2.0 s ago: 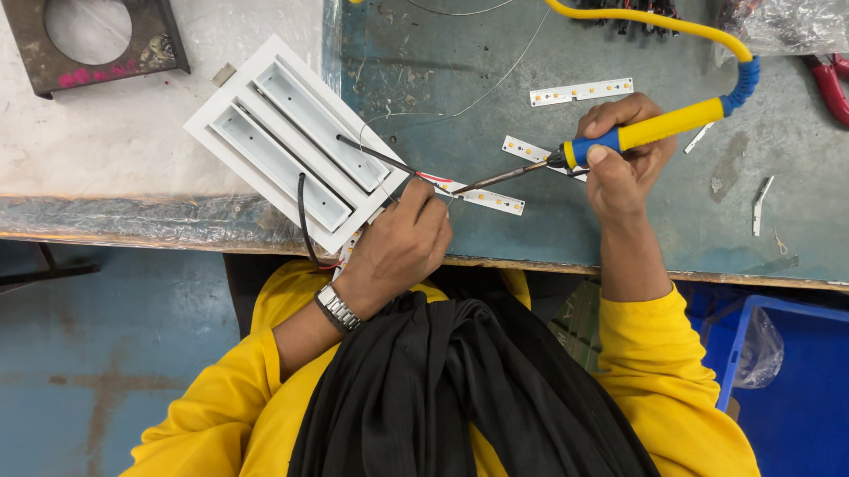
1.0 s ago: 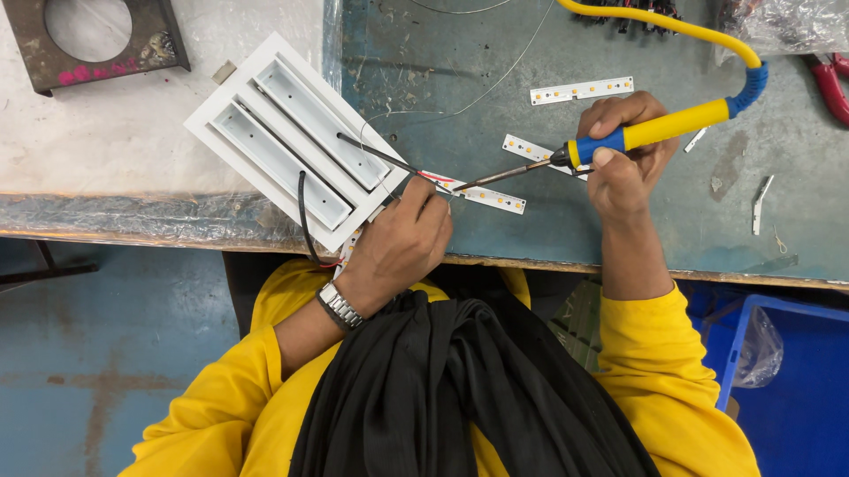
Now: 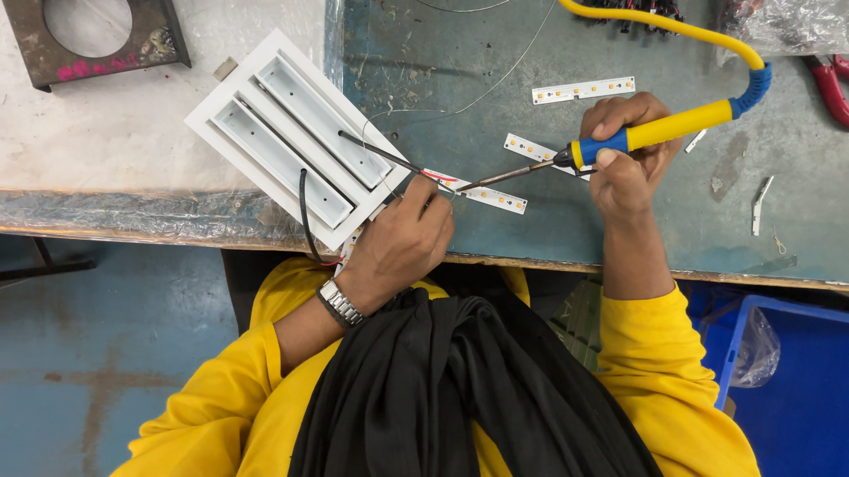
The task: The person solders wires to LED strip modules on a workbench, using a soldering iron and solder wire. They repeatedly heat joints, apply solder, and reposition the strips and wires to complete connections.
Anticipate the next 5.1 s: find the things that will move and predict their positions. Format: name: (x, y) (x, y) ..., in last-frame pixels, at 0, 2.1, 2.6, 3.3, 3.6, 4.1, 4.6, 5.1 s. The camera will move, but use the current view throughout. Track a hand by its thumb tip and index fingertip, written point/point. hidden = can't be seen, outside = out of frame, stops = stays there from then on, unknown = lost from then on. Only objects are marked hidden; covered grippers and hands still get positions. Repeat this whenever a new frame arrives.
yellow and blue soldering iron: (629, 139) outside (713, 21) (667, 69) (663, 83) (642, 119) (643, 132) (599, 150)
white light fixture housing: (299, 139) (299, 139) (299, 139) (299, 139) (299, 139) (299, 139) (307, 144) (318, 150)
black cable with red and black leads: (389, 156) (396, 144) (396, 144) (378, 139) (383, 147) (376, 162) (374, 182) (391, 183)
wired white LED strip: (349, 249) (349, 249) (349, 249) hidden hidden hidden (329, 276) (340, 266)
thin silver solder wire: (472, 102) (448, 18) stops
left hand: (447, 214)/(436, 215) outside (299, 148)/(297, 126) (438, 183)/(448, 149) (428, 187)/(444, 163) (428, 207)/(437, 189) (434, 234)/(434, 217) (443, 232)/(436, 224)
right hand: (599, 153)/(611, 130) (790, 7)/outside (758, 34)/(733, 12) (711, 76)/(680, 54) (701, 93)/(669, 74) (667, 127)/(640, 109) (660, 140)/(639, 114) (599, 165)/(597, 121)

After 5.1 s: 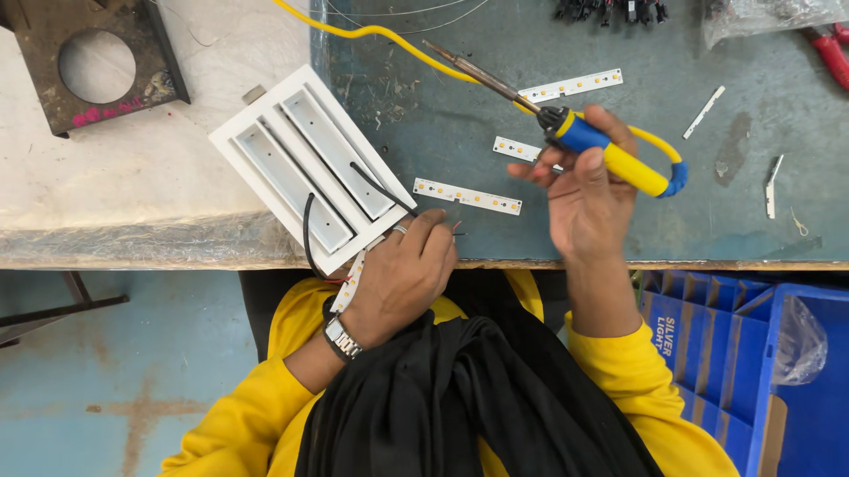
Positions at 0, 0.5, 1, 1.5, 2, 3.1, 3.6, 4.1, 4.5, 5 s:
yellow and blue soldering iron: (597, 146) (576, 164) (570, 160) (573, 156) (564, 162) (521, 185) (536, 204) (587, 160) (654, 160) (643, 174)
white light fixture housing: (313, 170) (313, 166) (309, 165) (309, 165) (309, 165) (301, 151) (303, 158) stops
white LED strip: (467, 196) (467, 196) (467, 196) (467, 196) (467, 196) (459, 199) (454, 213) (458, 227) stops
black cable with red and black leads: (391, 196) (397, 194) (392, 190) (423, 207) (393, 192) (384, 178) (388, 186) stops
wired white LED strip: (349, 282) (353, 279) (355, 280) (356, 281) hidden (336, 263) (342, 275) (344, 276) hidden hidden
left hand: (448, 241)/(440, 234) (452, 236)/(452, 221) (434, 243)/(450, 197) (431, 215)/(448, 209) (454, 233)/(453, 218) (436, 234)/(430, 221) (437, 236)/(433, 222) (436, 234)/(434, 221) (432, 242)/(428, 230) (433, 250)/(435, 225)
right hand: (598, 160)/(592, 117) (563, 177)/(564, 142) (558, 174)/(559, 140) (564, 171)/(567, 135) (553, 176)/(555, 141) (508, 199)/(508, 170) (521, 219)/(524, 185) (607, 169)/(584, 131) (681, 134)/(648, 161) (656, 154)/(638, 166)

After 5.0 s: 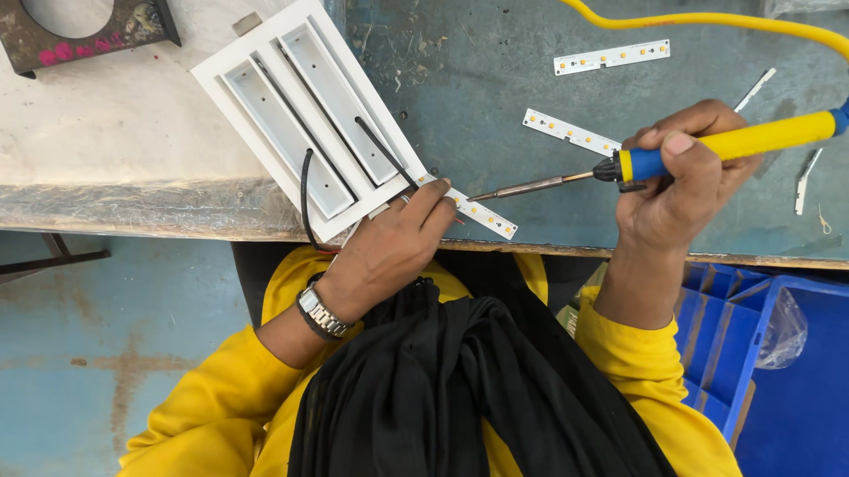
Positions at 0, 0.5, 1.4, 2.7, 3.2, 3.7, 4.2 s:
yellow and blue soldering iron: (670, 159) (653, 179) (643, 216) (638, 234) (635, 224) (628, 244) (625, 255)
right hand: (687, 137)/(665, 149) (657, 159)/(645, 170) (642, 203)/(637, 200) (635, 228)/(623, 217) (635, 218)/(628, 207) (625, 232)/(629, 225) (619, 244)/(626, 232)

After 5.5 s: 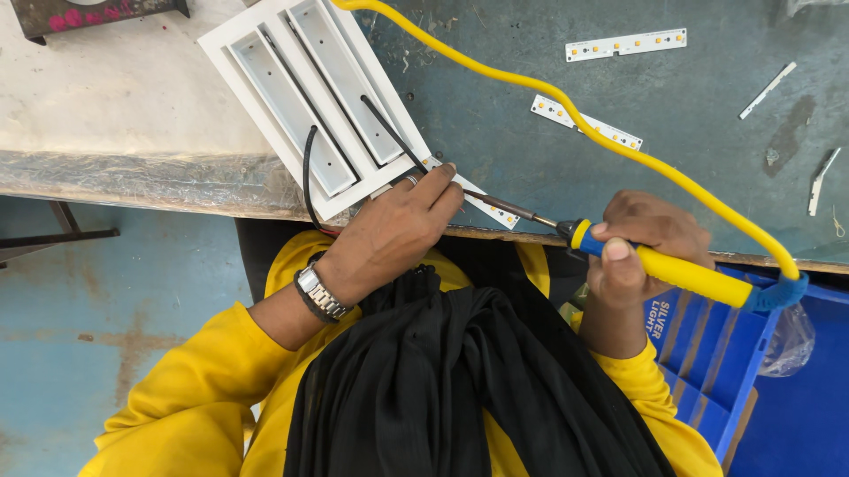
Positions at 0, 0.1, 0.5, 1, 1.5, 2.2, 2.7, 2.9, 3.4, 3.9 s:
yellow and blue soldering iron: (629, 254) (641, 257) (635, 259) (636, 260) (640, 257) (637, 248) (637, 249) (638, 253) (644, 254) (633, 271)
right hand: (614, 239)/(607, 229) (633, 243)/(628, 232) (629, 246)/(626, 236) (628, 246)/(625, 238) (633, 242)/(631, 234) (630, 234)/(644, 226) (631, 236)/(643, 225) (630, 239)/(642, 229) (638, 240)/(637, 229) (622, 258)/(619, 245)

